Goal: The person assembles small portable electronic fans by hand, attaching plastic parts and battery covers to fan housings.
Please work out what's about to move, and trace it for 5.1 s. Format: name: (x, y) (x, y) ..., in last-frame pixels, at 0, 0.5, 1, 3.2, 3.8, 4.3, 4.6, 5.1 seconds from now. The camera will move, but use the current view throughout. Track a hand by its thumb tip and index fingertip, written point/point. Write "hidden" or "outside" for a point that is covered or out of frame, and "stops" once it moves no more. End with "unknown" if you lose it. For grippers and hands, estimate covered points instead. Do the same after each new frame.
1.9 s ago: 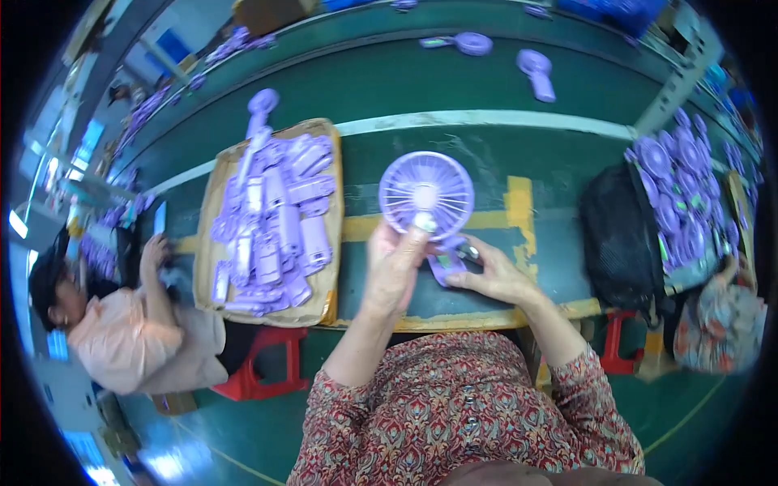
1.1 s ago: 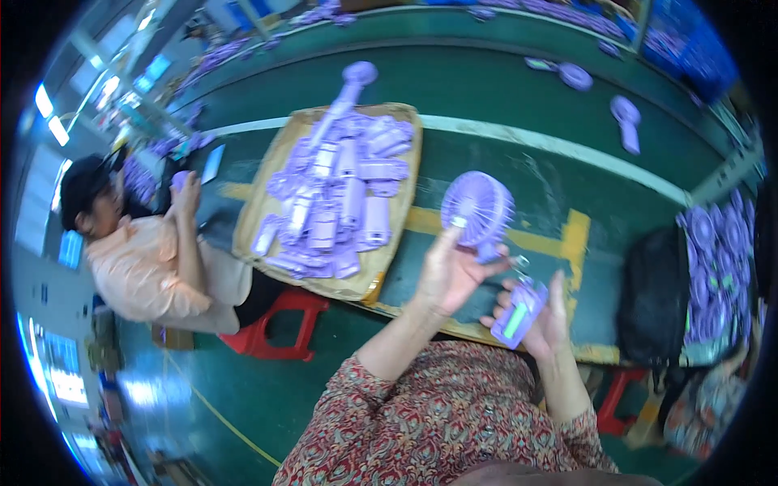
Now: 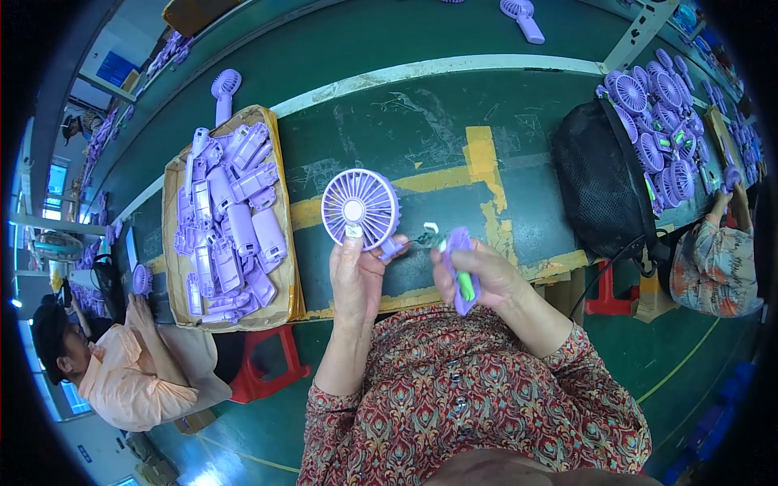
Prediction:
purple handheld fan: (366, 217) (407, 241) (397, 234) (414, 221) (412, 223) stops
left hand: (351, 232)/(369, 212) (391, 256)/(401, 235) (385, 248)/(387, 228) (412, 258)/(410, 252) (414, 267)/(422, 244) (420, 269)/(429, 244) (419, 265)/(430, 243) (408, 282)/(409, 270)
right hand: (451, 251)/(433, 256) (423, 259)/(415, 264) (411, 275)/(406, 272) (440, 235)/(424, 240) (438, 242)/(422, 245) (432, 258)/(422, 244) (433, 252)/(418, 248) (430, 240)/(414, 247)

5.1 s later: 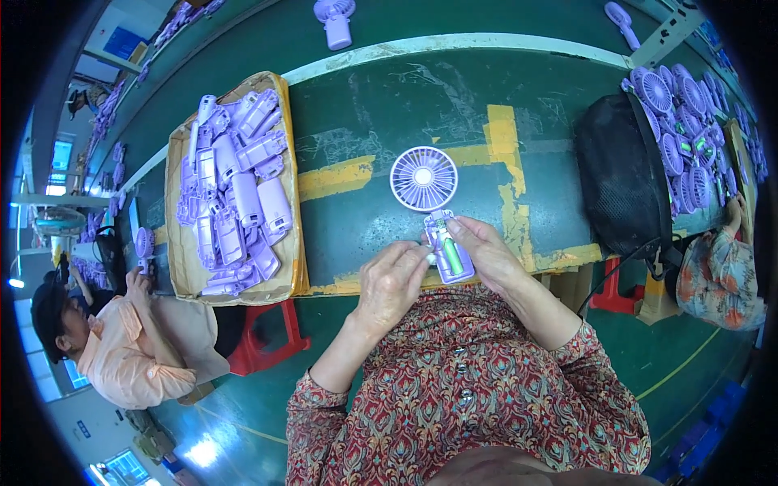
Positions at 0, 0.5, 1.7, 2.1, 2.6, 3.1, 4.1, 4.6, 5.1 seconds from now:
purple handheld fan: (429, 199) (423, 228) (453, 181) (452, 182) (456, 180) (457, 176) (443, 187) (447, 188) (479, 184)
purple battery cover: (275, 204) (283, 195) (392, 207) (392, 207) (398, 206) (428, 231) (446, 239) (449, 239) (459, 238)
left hand: (424, 262)/(427, 250) (308, 215)/(297, 209) (389, 254)/(389, 235) (439, 238)/(438, 230) (387, 231)/(376, 189) (433, 261)/(405, 225) (452, 273)/(421, 232) (452, 278)/(424, 232) (459, 265)/(450, 247)
right hand: (451, 221)/(433, 226) (466, 237)/(447, 239) (459, 214)/(439, 213) (460, 214)/(441, 214) (460, 212)/(439, 212) (464, 215)/(445, 206) (449, 235)/(438, 210) (447, 232)/(439, 216) (465, 232)/(452, 207)

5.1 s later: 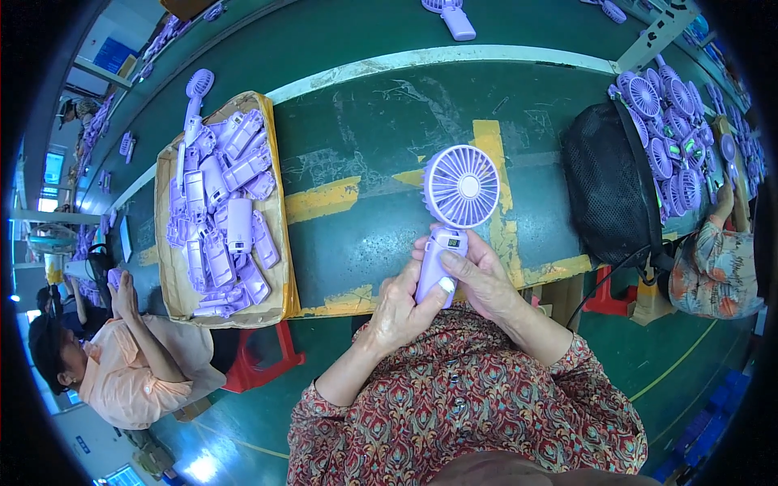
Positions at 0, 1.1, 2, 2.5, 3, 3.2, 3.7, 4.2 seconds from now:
purple handheld fan: (457, 210) outside outside stops
purple battery cover: (440, 265) outside (548, 2) stops
purple handheld fan: hidden hidden hidden hidden hidden (673, 133) (671, 36) (434, 118)
purple handheld fan: hidden hidden hidden hidden hidden hidden (681, 102) (513, 197)
left hand: (443, 285)/(433, 266) (433, 195)/(433, 191) (435, 183)/(435, 181) (431, 179)/(431, 177) (433, 178)/(431, 177) (433, 179)/(432, 178) (423, 185)/(419, 179) (437, 183)/(398, 127)
right hand: (446, 254)/(433, 227) (427, 36)/(444, 16) (654, 140)/(670, 142) (658, 141)/(668, 138) (669, 143)/(676, 149) (683, 137)/(684, 146) (718, 77)/(700, 56) (503, 123)/(487, 129)

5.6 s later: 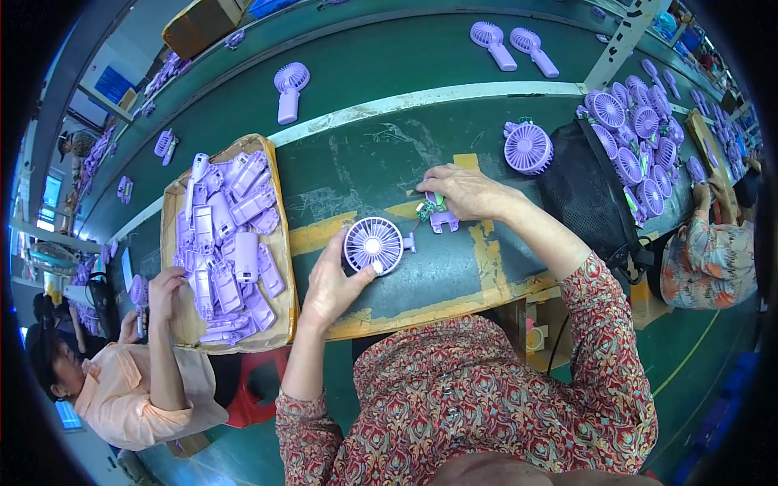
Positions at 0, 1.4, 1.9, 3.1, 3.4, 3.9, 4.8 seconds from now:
purple handheld fan: (381, 243) (385, 254) (389, 254) (407, 243) stops
left hand: (375, 271)/(343, 232) (375, 245)/(353, 209) (382, 246)/(363, 213) (403, 275)/(400, 269) (405, 280)/(401, 270) (407, 278)/(406, 270) (417, 287)/(421, 260)
right hand: (447, 206)/(422, 188) (413, 281)/(410, 287) (413, 279)/(413, 290) (432, 251)/(416, 263) (433, 248)/(415, 260) (431, 254)/(414, 261) (426, 273)/(417, 259)

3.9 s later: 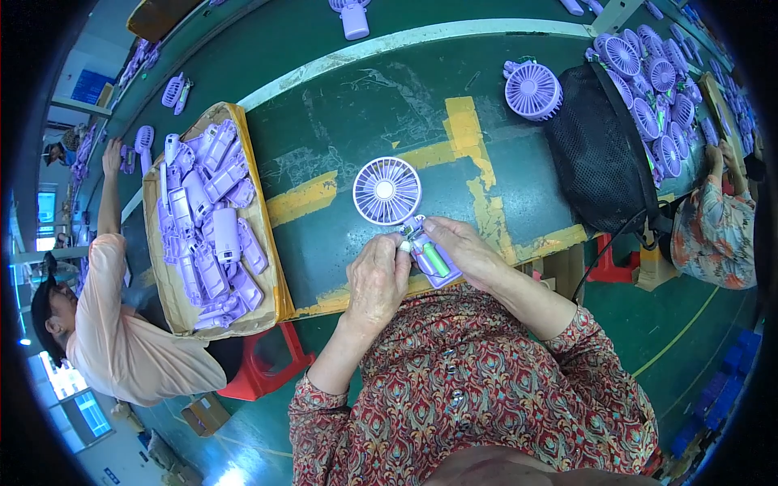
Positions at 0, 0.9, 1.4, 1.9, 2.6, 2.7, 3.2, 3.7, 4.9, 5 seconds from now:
purple handheld fan: (396, 210) (391, 209) (367, 222) (384, 249) (398, 210) (397, 208) (396, 202) (401, 200) (393, 203) (392, 203)
purple battery cover: (226, 234) (226, 234) (226, 234) (228, 245) (327, 239) (333, 221) (331, 215) (331, 215) (406, 256) (405, 256)
left hand: (400, 251)/(398, 242) (412, 261)/(415, 230) (391, 253)/(394, 235) (263, 257)/(251, 255) (318, 256)/(311, 239) (330, 262)/(312, 236) (408, 255)/(408, 246) (337, 243)/(310, 216) (417, 291)/(381, 253) (418, 292)/(382, 253)
right hand: (426, 221)/(408, 229) (422, 245)/(411, 227) (406, 237)/(399, 242) (436, 234)/(423, 240) (421, 224)/(407, 226) (420, 224)/(405, 225) (418, 223)/(405, 226) (417, 223)/(401, 222) (417, 258)/(395, 226) (416, 257)/(395, 225)

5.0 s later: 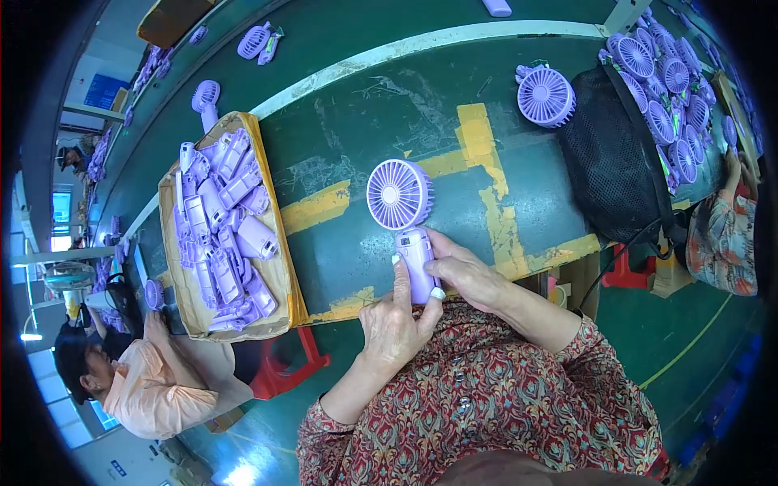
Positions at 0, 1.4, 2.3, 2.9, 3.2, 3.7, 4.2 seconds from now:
purple handheld fan: (404, 215) (415, 215) (425, 196) (445, 1) outside stops
purple battery cover: (417, 265) (423, 264) (430, 249) (460, 12) (473, 12) stops
purple handheld fan: (258, 44) (258, 44) (258, 44) (258, 44) (258, 44) outside (282, 85)
left hand: (429, 299)/(394, 261) (433, 295)/(408, 270) (433, 273)/(428, 262) (399, 167)/(396, 172) (396, 166)/(393, 167) (399, 164)/(395, 163) (330, 152)/(376, 151)
right hand: (427, 266)/(408, 234) (428, 254)/(412, 237) (422, 248)/(411, 226) (458, 26)/(468, 9) (389, 10)/outside (347, 15)/(358, 17) (364, 96)/(350, 94)

